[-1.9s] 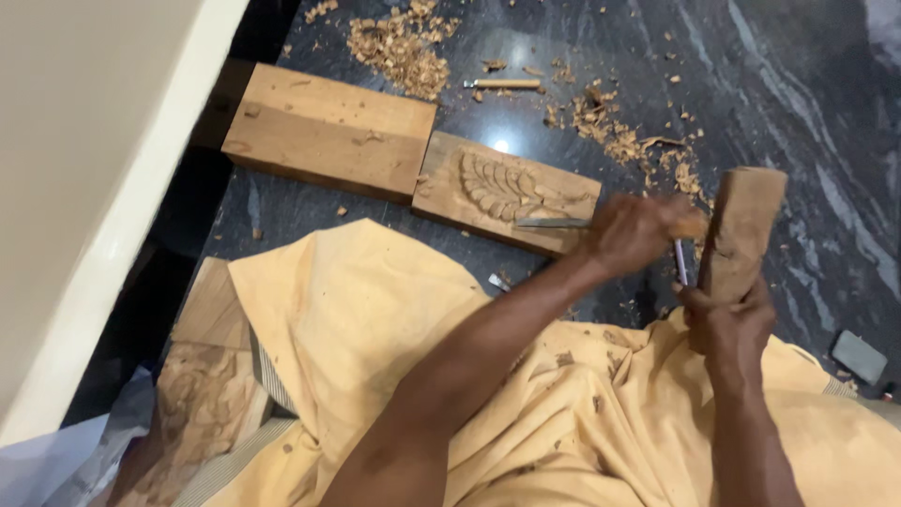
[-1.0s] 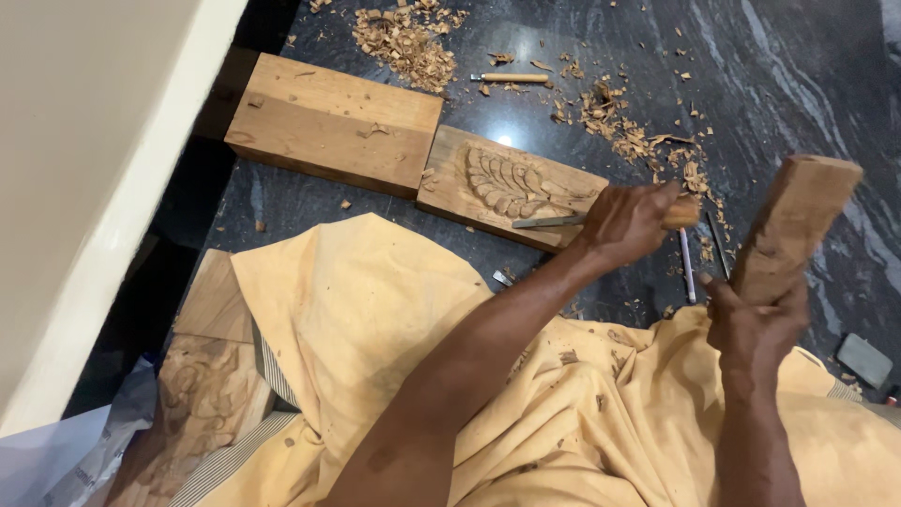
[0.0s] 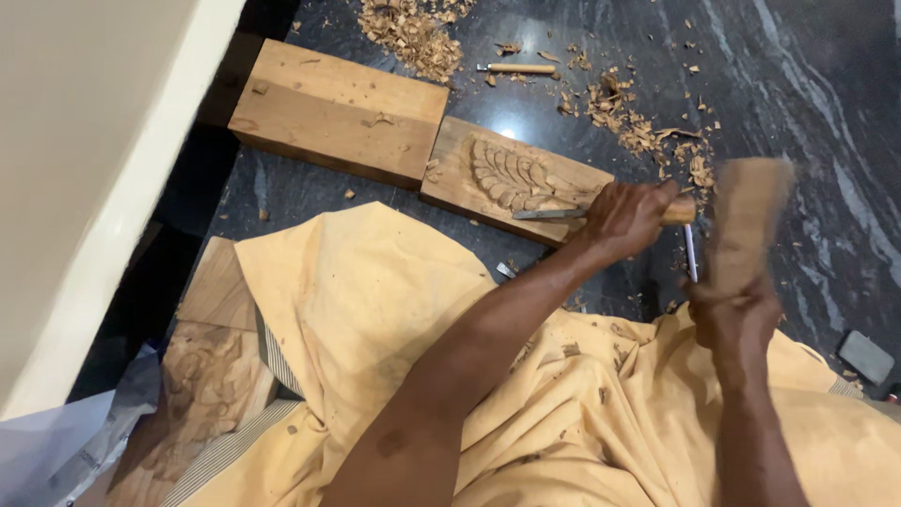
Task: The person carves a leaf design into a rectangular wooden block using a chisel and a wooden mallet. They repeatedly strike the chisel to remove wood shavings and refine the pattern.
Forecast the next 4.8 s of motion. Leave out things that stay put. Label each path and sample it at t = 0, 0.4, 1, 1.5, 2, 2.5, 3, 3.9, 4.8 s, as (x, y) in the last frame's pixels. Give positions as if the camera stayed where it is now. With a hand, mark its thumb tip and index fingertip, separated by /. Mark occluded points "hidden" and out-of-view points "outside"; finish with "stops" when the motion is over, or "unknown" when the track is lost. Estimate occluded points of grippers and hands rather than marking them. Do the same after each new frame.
wooden-handled chisel: (602, 213) (603, 199) (610, 227) (597, 224) (601, 226) (597, 223) (577, 210) (587, 219) (607, 223)
wooden block mallet: (742, 237) (739, 238) (853, 275) (724, 246) (855, 277) (791, 242) (776, 246) (741, 239) (768, 239)
left hand: (653, 204)/(661, 199) (673, 210)/(695, 211) (663, 226)/(682, 216) (647, 229)/(660, 213) (653, 231)/(672, 219) (643, 230)/(656, 218) (637, 220)/(650, 206) (632, 227)/(648, 213) (655, 225)/(669, 215)
right hand: (688, 279)/(729, 264) (681, 284)/(721, 265) (775, 295)/(819, 299) (694, 290)/(740, 272) (773, 302)/(824, 302) (695, 280)/(753, 266) (682, 288)/(739, 267) (679, 283)/(734, 256) (719, 295)/(783, 273)

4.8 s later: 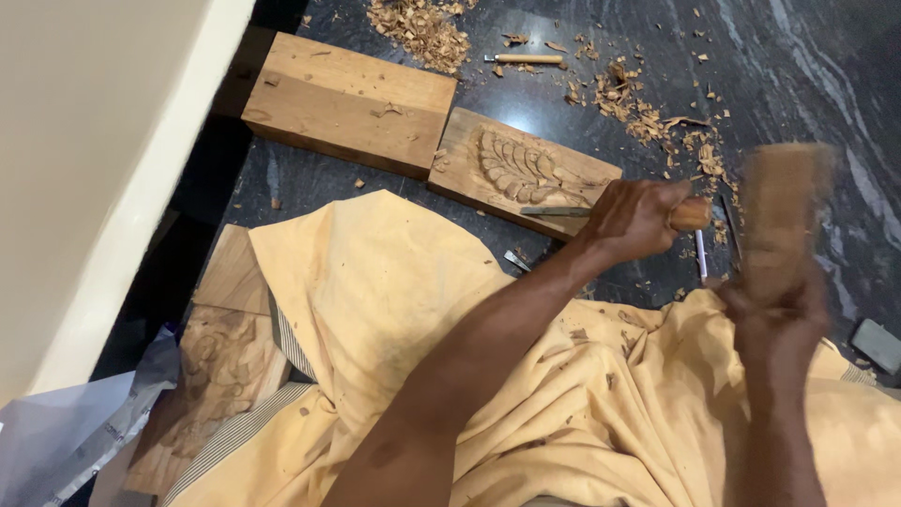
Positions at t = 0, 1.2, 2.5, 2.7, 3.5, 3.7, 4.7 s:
wooden-handled chisel: (615, 213) (611, 200) (602, 198) (608, 202) (597, 195) (583, 184) (595, 217)
wooden block mallet: (780, 228) (744, 217) (757, 218) (745, 221) (722, 221) (711, 221) (795, 233)
left hand: (664, 215)/(678, 205) (666, 202)/(680, 188) (652, 197)/(673, 183) (661, 203)/(677, 186) (637, 184)/(666, 176) (639, 175)/(655, 174) (647, 234)/(658, 217)
right hand: (729, 285)/(794, 262) (717, 269)/(771, 248) (684, 262)/(740, 233) (687, 268)/(741, 235) (681, 267)/(734, 238) (675, 268)/(726, 236) (692, 279)/(739, 270)

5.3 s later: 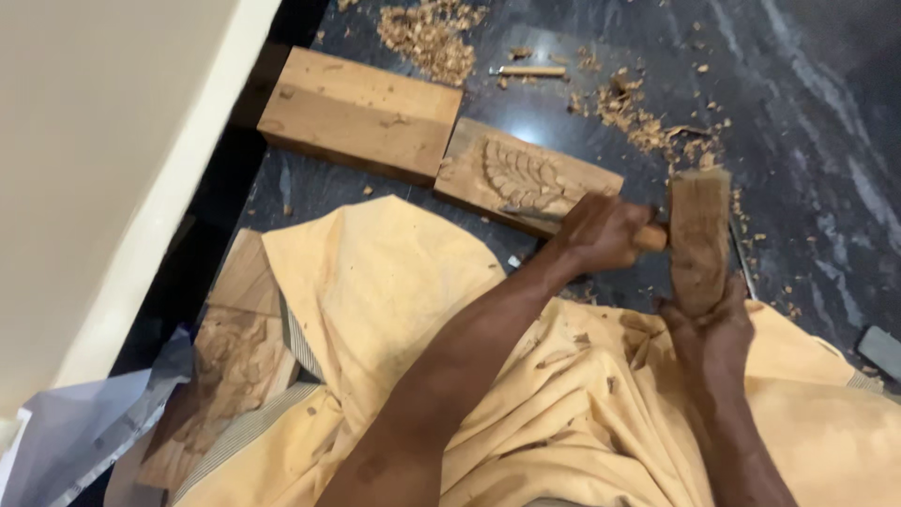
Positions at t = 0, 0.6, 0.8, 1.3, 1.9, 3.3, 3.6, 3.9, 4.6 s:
wooden-handled chisel: (584, 223) (598, 216) (601, 212) (591, 212) (577, 212) (580, 203) (590, 213) (596, 209) (574, 212)
wooden block mallet: (700, 245) (864, 294) (816, 248) (786, 247) (685, 255) (717, 238) (836, 265) (818, 263) (683, 248)
left hand: (623, 235)/(634, 229) (646, 228)/(660, 219) (646, 218)/(657, 211) (636, 221)/(653, 214) (623, 230)/(645, 214) (625, 232)/(646, 217) (640, 229)/(662, 219) (645, 216)/(659, 207) (625, 232)/(641, 218)
right hand: (672, 298)/(715, 277) (790, 301)/(816, 306) (725, 293)/(748, 293) (697, 283)/(750, 276) (645, 298)/(682, 275) (656, 294)/(695, 275) (753, 293)/(798, 297) (724, 290)/(769, 281) (653, 293)/(684, 281)

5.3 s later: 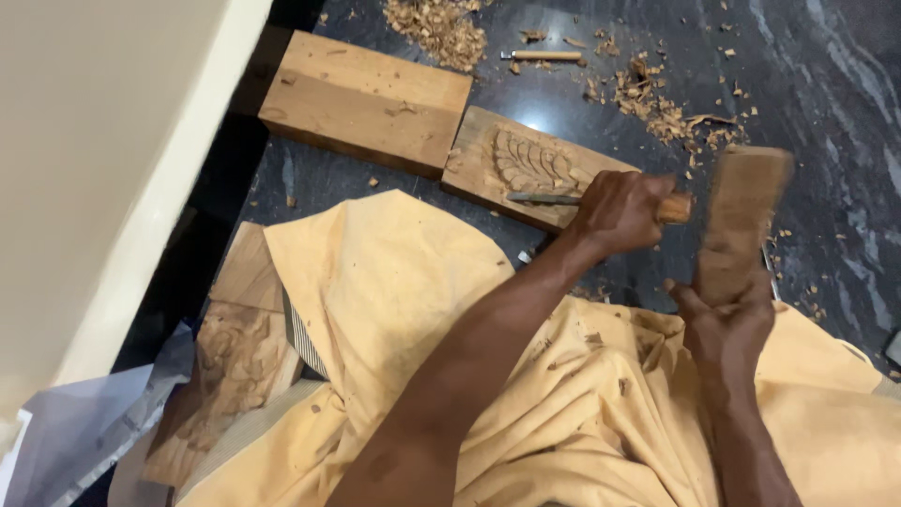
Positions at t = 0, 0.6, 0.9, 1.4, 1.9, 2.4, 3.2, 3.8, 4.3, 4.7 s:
wooden-handled chisel: (598, 201) (578, 212) (563, 206) (595, 215) (592, 213) (600, 219) (597, 211) (497, 110) (511, 111) (526, 108)
wooden block mallet: (738, 231) (733, 241) (669, 254) (848, 260) (738, 247) (765, 242) (715, 248) (719, 267) (718, 266) (728, 250)
left hand: (649, 210)/(662, 197) (625, 219)/(644, 209) (614, 225)/(635, 210) (640, 226)/(661, 218) (634, 223)/(653, 209) (645, 240)/(671, 218) (647, 218)/(668, 203) (531, 64)/(520, 36) (533, 19)/(522, 39) (573, 38)/(554, 55)
right hand: (674, 283)/(721, 271) (672, 289)/(708, 276) (637, 300)/(668, 286) (754, 294)/(806, 296) (662, 297)/(696, 285) (691, 292)/(740, 283) (672, 297)/(708, 278) (672, 302)/(690, 293) (673, 304)/(690, 295) (678, 296)/(707, 280)

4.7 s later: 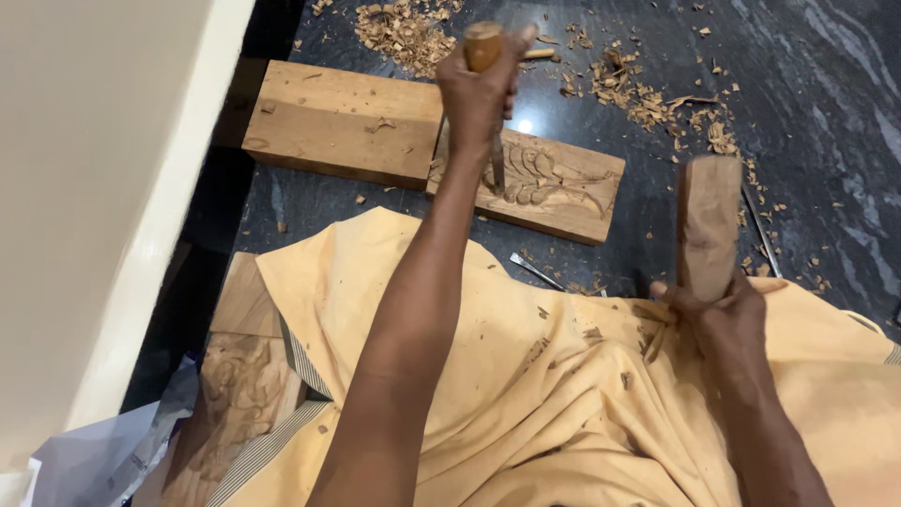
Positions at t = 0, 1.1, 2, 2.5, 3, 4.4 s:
wooden-handled chisel: (491, 115) (489, 126) (493, 121) (486, 114) (497, 114) (476, 103)
wooden block mallet: (707, 237) (842, 82) (694, 77) (710, 81) (729, 70) (688, 145)
left hand: (528, 43)/(513, 61) (511, 63)/(506, 60) (548, 73)/(541, 63) (510, 35)/(505, 46) (545, 45)/(532, 65) (524, 43)/(510, 36)
right hand: (662, 287)/(690, 268) (748, 116)/(766, 148) (683, 160)/(735, 102) (674, 166)/(744, 110) (678, 136)/(748, 72) (651, 217)/(702, 168)

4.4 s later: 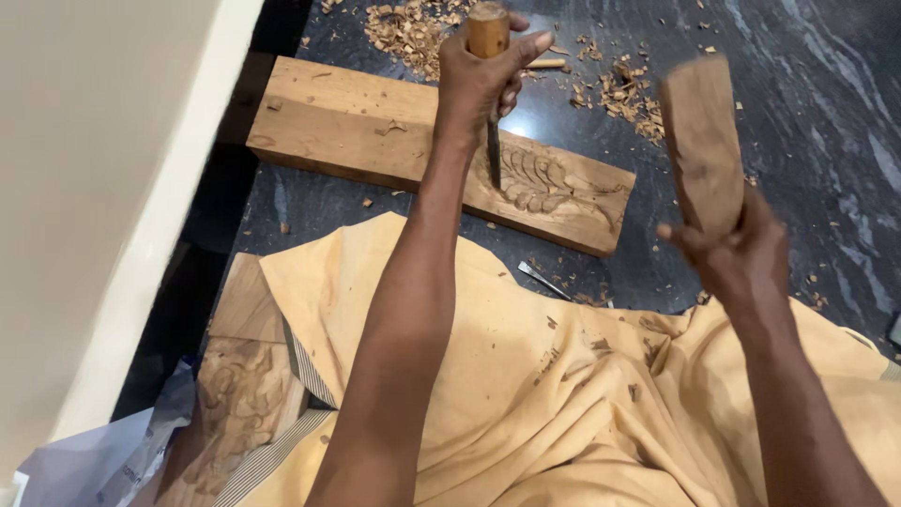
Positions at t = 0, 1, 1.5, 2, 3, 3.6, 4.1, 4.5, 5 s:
wooden-handled chisel: (491, 104) (517, 115) (523, 121) (538, 121) (507, 120) (518, 124) (528, 125) (542, 127) (544, 125)
wooden block mallet: (704, 155) (755, 182) (793, 140) (694, 32) (747, 109) (735, 100) (748, 73) (681, 61) (655, 66)
left hand: (544, 45)/(529, 37) (571, 49)/(560, 61) (584, 62)/(569, 68) (584, 78)/(575, 79) (550, 48)/(535, 66) (572, 58)/(557, 68) (581, 68)/(571, 62) (598, 81)/(589, 68) (593, 88)/(585, 69)
right hand: (663, 226)/(717, 178) (697, 251)/(735, 229) (716, 223)/(757, 196) (655, 102)/outside (709, 200)/(788, 114) (696, 187)/(786, 93) (686, 139)/(772, 26) (666, 125)/(720, 7) (651, 144)/(714, 32)

